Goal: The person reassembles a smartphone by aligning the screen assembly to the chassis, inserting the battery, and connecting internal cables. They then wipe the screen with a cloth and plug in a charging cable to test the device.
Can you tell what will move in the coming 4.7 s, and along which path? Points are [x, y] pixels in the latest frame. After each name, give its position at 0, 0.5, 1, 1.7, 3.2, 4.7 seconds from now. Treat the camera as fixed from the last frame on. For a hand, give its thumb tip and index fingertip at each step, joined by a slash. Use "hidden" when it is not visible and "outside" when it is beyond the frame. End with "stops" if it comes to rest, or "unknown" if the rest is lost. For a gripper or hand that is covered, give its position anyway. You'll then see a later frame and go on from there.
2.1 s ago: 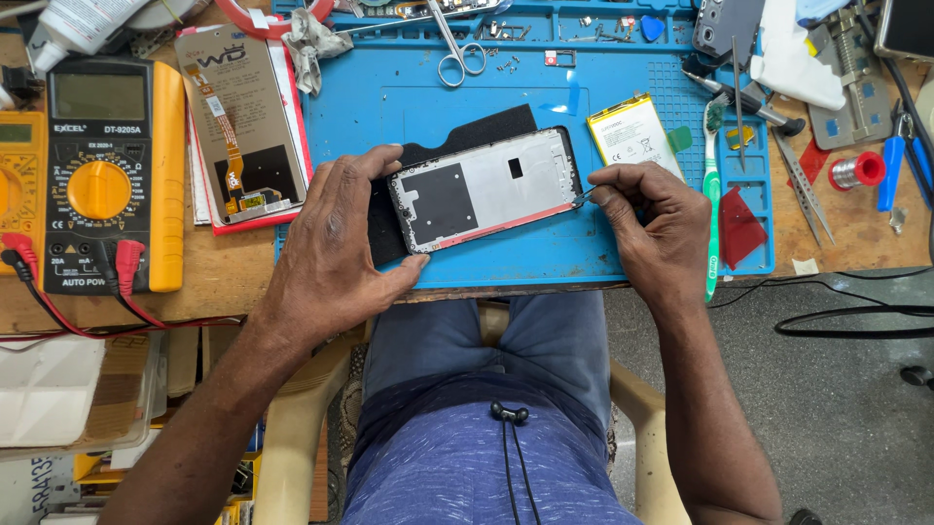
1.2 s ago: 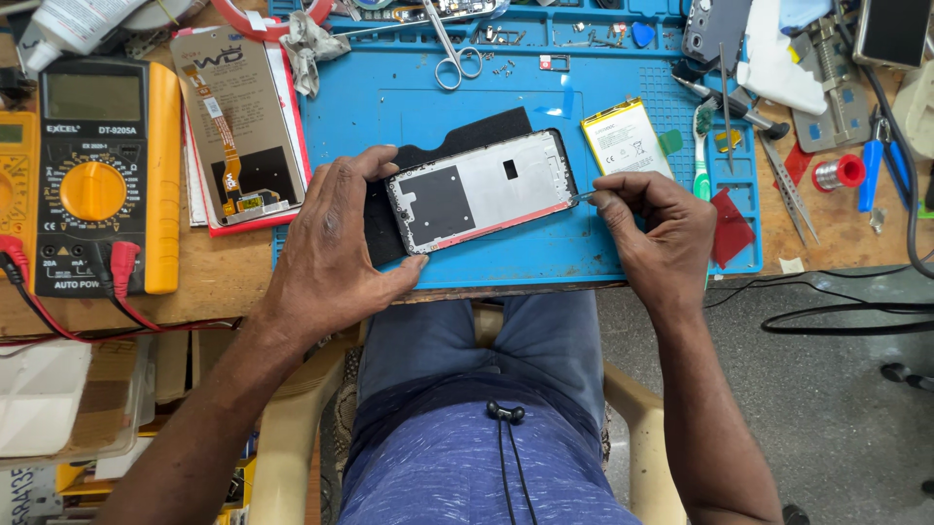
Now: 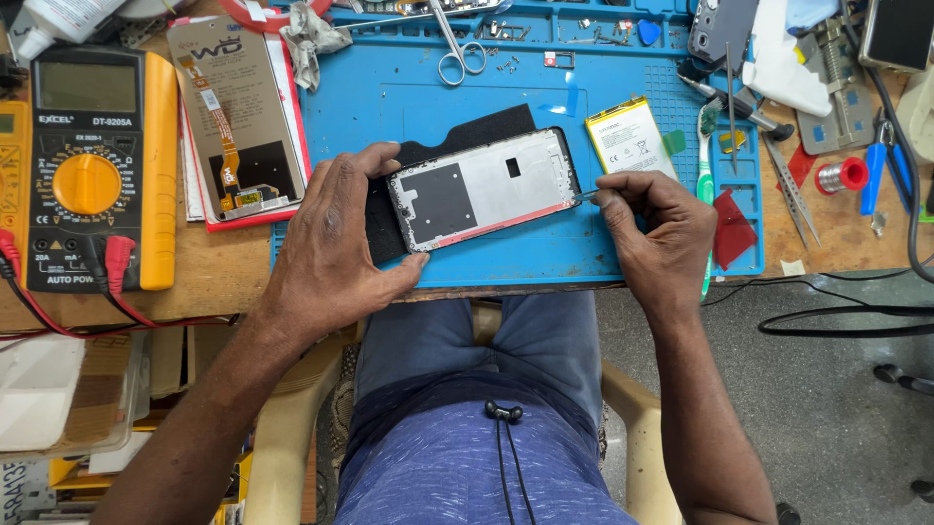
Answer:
right hand: [600, 195]/[603, 182] [599, 198]/[601, 181] [596, 198]/[601, 182] [598, 198]/[599, 181] [594, 196]/[595, 170] [579, 194]/[576, 169]

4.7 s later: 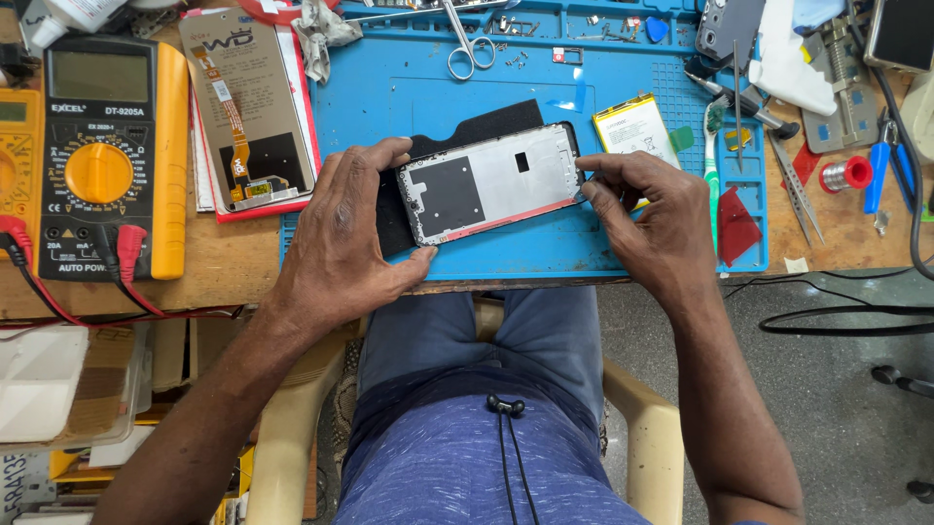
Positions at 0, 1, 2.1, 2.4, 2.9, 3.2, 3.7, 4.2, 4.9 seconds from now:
phone chassis with silver plate: [490, 182] [486, 188] [489, 203] [461, 194] [493, 198] stops
WD replacement screen assembly: [247, 108] [247, 108] [247, 108] [247, 108] [247, 108] [247, 108] [217, 137] [7, 138] [748, 202]
red adhesive liner strip: [509, 219] [507, 223] [535, 233] hidden hidden hidden hidden hidden hidden
left hand: [427, 252]/[403, 145] [428, 254]/[404, 153] [431, 255]/[405, 156] [402, 237]/[371, 125] [302, 158]/[270, 71] [166, 115]/[128, 84] [328, 234]/[263, 146] [98, 187]/[66, 111] [514, 305]/[497, 251]
right hand: [586, 190]/[583, 164] [574, 206]/[571, 176] [648, 212]/[672, 161] [798, 189]/[824, 172] [722, 133]/[717, 124] unknown

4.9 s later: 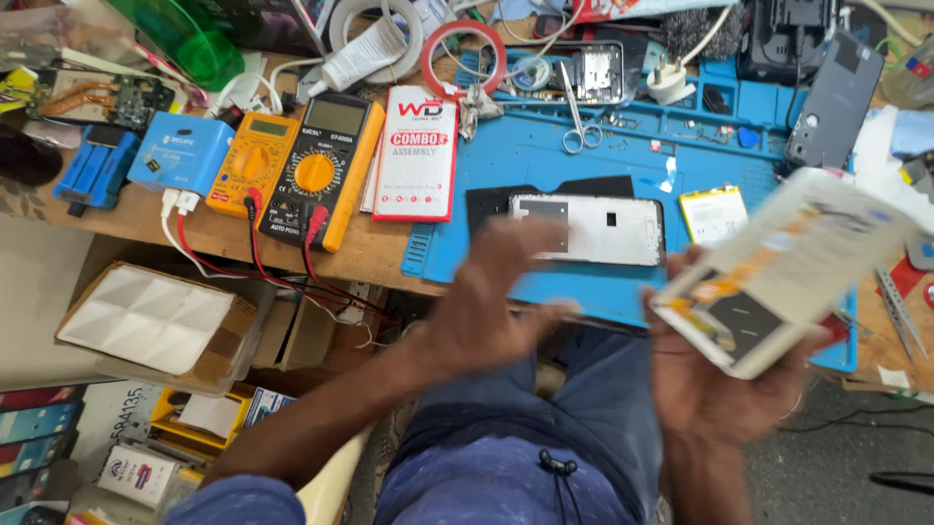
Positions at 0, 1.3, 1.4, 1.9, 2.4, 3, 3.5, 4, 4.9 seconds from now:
phone chassis with silver plate: [587, 229] [619, 216] [635, 214] [687, 221] [622, 181] [607, 155] [607, 163] [611, 162] [617, 179]
WD replacement screen assembly: [788, 270] [839, 276] [860, 268] [903, 258] [772, 190] [804, 210] [683, 187] [670, 199] [649, 169]
left hand: [577, 327]/[569, 270] [542, 248]/[561, 101] [561, 240]/[589, 88] [630, 209]/[657, 93] [586, 140]/[600, 64] [569, 107]/[585, 43] [566, 120]/[579, 45] [565, 122]/[575, 48] [588, 145]/[591, 88]
right hand: [821, 341]/[750, 257] [866, 349]/[818, 247] [870, 338]/[819, 240] [902, 323]/[844, 229] [706, 261]/[789, 184] [809, 274]/[761, 209] [675, 272]/[709, 197] [667, 279]/[709, 196] [635, 242]/[670, 166]

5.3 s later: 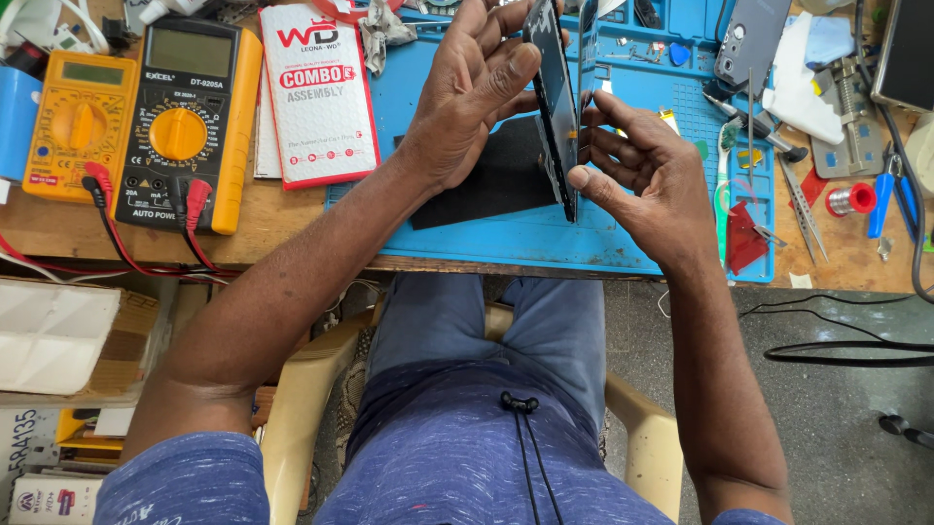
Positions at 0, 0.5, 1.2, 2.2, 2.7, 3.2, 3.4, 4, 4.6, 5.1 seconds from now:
phone chassis with silver plate: [552, 106] [552, 108] [551, 112] [555, 116] [557, 116] [561, 102] [564, 114] [571, 105] [567, 63] [590, 64]
WD replacement screen assembly: [582, 95] [576, 97] [572, 103] [573, 106] [578, 107] [576, 95] [577, 103] [584, 89] [568, 59] [590, 62]
left hand: [523, 63]/outside [523, 69]/outside [529, 83]/[530, 13] [535, 97]/[531, 10] [539, 99]/[532, 7] [553, 101]/outside [568, 87]/outside [560, 70]/outside outside [555, 146]/[546, 99]
right hand: [569, 177]/[597, 94] [565, 181]/[590, 94] [561, 187]/[590, 98] [564, 188]/[596, 102] [565, 190]/[596, 101] [568, 195]/[595, 114] [567, 188]/[590, 101] [558, 182]/[592, 101] [607, 154]/[617, 108] [620, 141]/[617, 109]

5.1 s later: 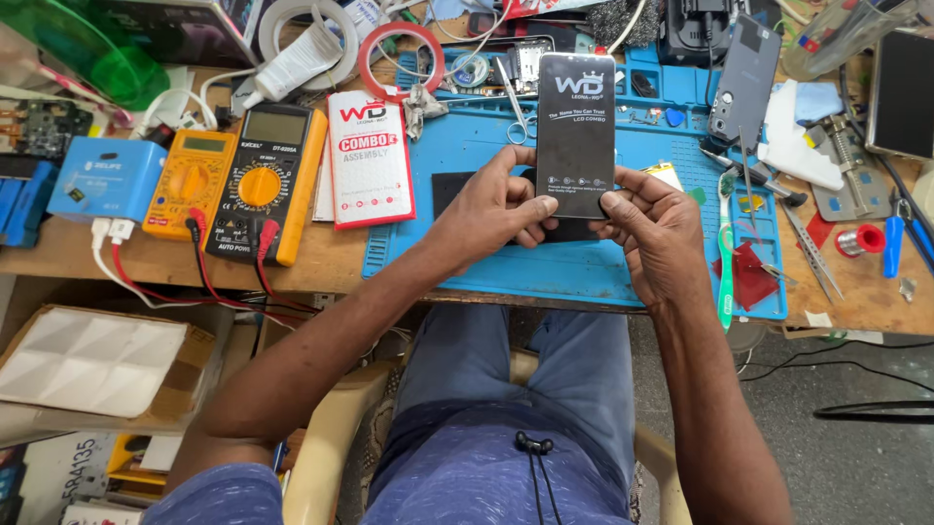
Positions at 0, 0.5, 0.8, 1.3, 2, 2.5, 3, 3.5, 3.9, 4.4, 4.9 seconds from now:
phone chassis with silver plate: [575, 137] [575, 133] [577, 123] [571, 157] [590, 203] [586, 218] [573, 223] [572, 229] [565, 199] [572, 140] [614, 148]
WD replacement screen assembly: [575, 136] [575, 132] [577, 122] [571, 157] [590, 203] [586, 218] [573, 223] [572, 229] [565, 199] [571, 142] [613, 149]
black foam pad: [514, 207] [514, 207] [514, 207] [514, 207] [514, 207] [514, 207] [514, 207] [514, 207] [514, 207] [494, 196] [518, 202]
left hand: [551, 202]/[543, 166] [551, 204]/[543, 158] [546, 201]/[538, 140] [551, 144]/[540, 90] [579, 155]/[581, 139] [575, 152]/[576, 148] [580, 160]/[589, 144] [567, 158]/[571, 153] [546, 116]/[548, 110] [454, 238]/[443, 154] [466, 191]/[464, 177]
right hand: [607, 196]/[604, 171] [593, 205]/[599, 172] [597, 201]/[597, 171] [597, 209]/[595, 181] [630, 160]/[634, 144] [625, 170]/[629, 152] [614, 176]/[614, 162] [616, 177]/[614, 159] [610, 203]/[609, 185] [591, 160]/[600, 143] [653, 191]/[663, 172]

